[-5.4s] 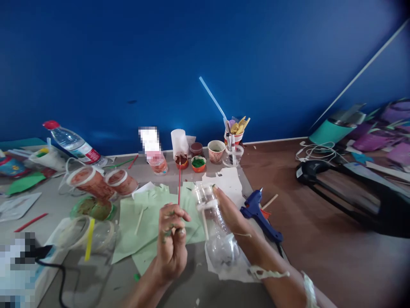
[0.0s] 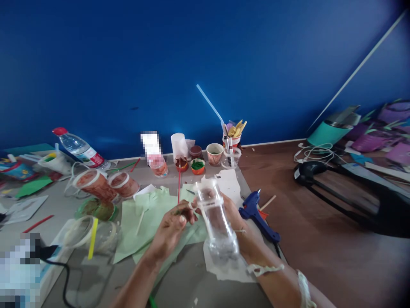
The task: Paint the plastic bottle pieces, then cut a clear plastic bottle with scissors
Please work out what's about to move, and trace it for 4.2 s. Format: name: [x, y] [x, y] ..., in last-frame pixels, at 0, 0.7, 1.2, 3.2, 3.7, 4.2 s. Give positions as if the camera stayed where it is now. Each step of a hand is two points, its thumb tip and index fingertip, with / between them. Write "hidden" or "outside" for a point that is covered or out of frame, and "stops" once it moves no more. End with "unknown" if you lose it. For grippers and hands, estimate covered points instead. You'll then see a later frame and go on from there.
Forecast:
clear cut plastic bottle: [217, 220] [197, 192] [204, 208] hidden [217, 220] [192, 203]
strip of white masking tape: [201, 205] [188, 194] [186, 197] [272, 242] [193, 208] [181, 199]
left hand: [186, 219]/[195, 206] [189, 219]/[185, 197] [172, 208]/[184, 201] [146, 194]/[143, 201] [187, 216]/[194, 205] [179, 201]/[179, 200]
right hand: [214, 193]/[204, 200] [200, 202]/[208, 179] [203, 198]/[202, 185] unknown

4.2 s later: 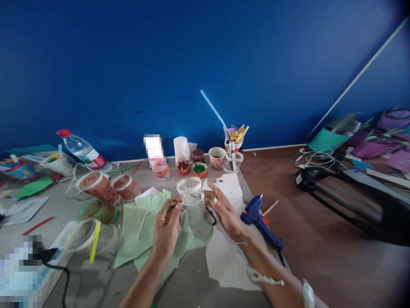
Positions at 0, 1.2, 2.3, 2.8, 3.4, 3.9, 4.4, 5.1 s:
clear cut plastic bottle: [195, 208] hidden [223, 201] [225, 199] [227, 199] [223, 200] [220, 205] [216, 207]
strip of white masking tape: [184, 204] [177, 205] [197, 226] [214, 240] [186, 215] [243, 302] [268, 301] [266, 293]
left hand: [182, 205]/[182, 204] [169, 204]/[171, 214] [193, 233]/[198, 235] [198, 261]/[209, 248] [193, 239]/[182, 252] outside/[250, 279] outside/[266, 279] [251, 302]/[268, 279]

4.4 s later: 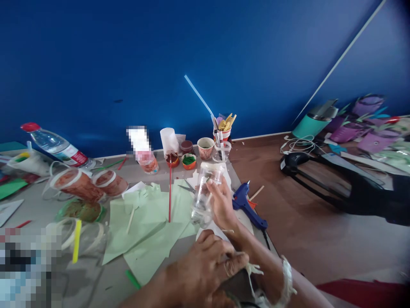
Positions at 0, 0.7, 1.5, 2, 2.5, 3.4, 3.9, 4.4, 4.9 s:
clear cut plastic bottle: [206, 193] [203, 196] [202, 196] [203, 198] [199, 201] [207, 196] [204, 198] [188, 209] [182, 208]
strip of white masking tape: [250, 275] [249, 269] [242, 280] [243, 277] [239, 282] [252, 267] [246, 241] stops
left hand: [238, 304]/[248, 257] [236, 279]/[251, 256] [230, 272]/[229, 268] [236, 269]/[241, 259] [232, 274]/[227, 270] [221, 272]/[241, 264] [188, 230]/[185, 213] [187, 206]/[183, 189] [170, 199]/[176, 190]
right hand: [209, 179]/[209, 176] [203, 183]/[205, 177] [202, 181]/[204, 178] [202, 182]/[202, 179] [199, 183]/[199, 183] [210, 179]/[210, 175] [209, 181]/[203, 176] [204, 187]/[188, 185] [200, 188]/[197, 180]

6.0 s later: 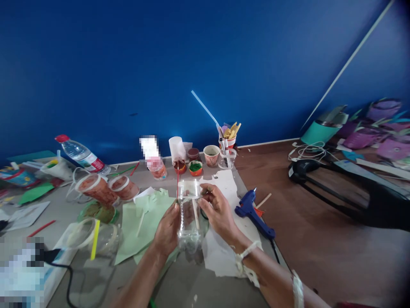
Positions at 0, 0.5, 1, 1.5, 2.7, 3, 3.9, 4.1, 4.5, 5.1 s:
clear cut plastic bottle: [190, 216] [195, 221] [204, 226] [193, 215] [172, 204] [170, 204] [166, 202] [165, 202] [166, 202] [171, 203]
black-handled scissors: [203, 203] [203, 203] [203, 203] [203, 203] [203, 194] [197, 201] [190, 210] stops
left hand: [181, 203]/[189, 196] [192, 211]/[198, 202] [197, 212]/[203, 204] [185, 205]/[192, 201] [165, 197]/[173, 191] [164, 197]/[171, 193] [164, 199]/[164, 196] [164, 198]/[164, 195] [163, 198]/[163, 194] [166, 200]/[165, 192]
right hand: [200, 200]/[200, 189] [201, 196]/[205, 188] [213, 187]/[211, 189] [209, 194]/[203, 194] [210, 201]/[206, 197] [202, 201]/[198, 194] [205, 213]/[193, 209] [204, 216]/[193, 212] [201, 216]/[192, 212] [198, 220]/[192, 212]

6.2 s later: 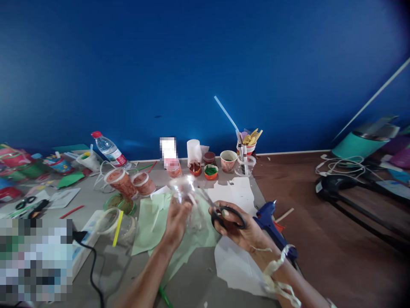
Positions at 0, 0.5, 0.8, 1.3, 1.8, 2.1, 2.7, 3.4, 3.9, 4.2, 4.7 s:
clear cut plastic bottle: [189, 204] [191, 203] [189, 202] [191, 202] [188, 201] [187, 201] [192, 203] [193, 205] [201, 210] [198, 211] [198, 213]
black-handled scissors: [216, 211] [221, 208] [217, 209] [219, 209] [218, 209] [218, 210] [221, 209] [217, 210] [214, 202] [226, 198] [217, 217]
left hand: [192, 204]/[188, 193] [190, 203]/[189, 192] [189, 203]/[188, 192] [193, 203]/[190, 191] [190, 200]/[188, 191] [188, 198]/[187, 191] [198, 205]/[196, 200] [200, 207]/[201, 206] [206, 211]/[202, 204] [194, 203]/[197, 196] [189, 203]/[198, 194]
right hand: [223, 213]/[216, 212] [232, 212]/[221, 210] [229, 213]/[218, 212] [228, 211]/[219, 213] [228, 210]/[215, 212] [228, 211]/[216, 215] [229, 208]/[220, 214] [219, 214]/[212, 215] [214, 209]/[211, 209] [221, 196]/[218, 192] [221, 220]/[216, 206]

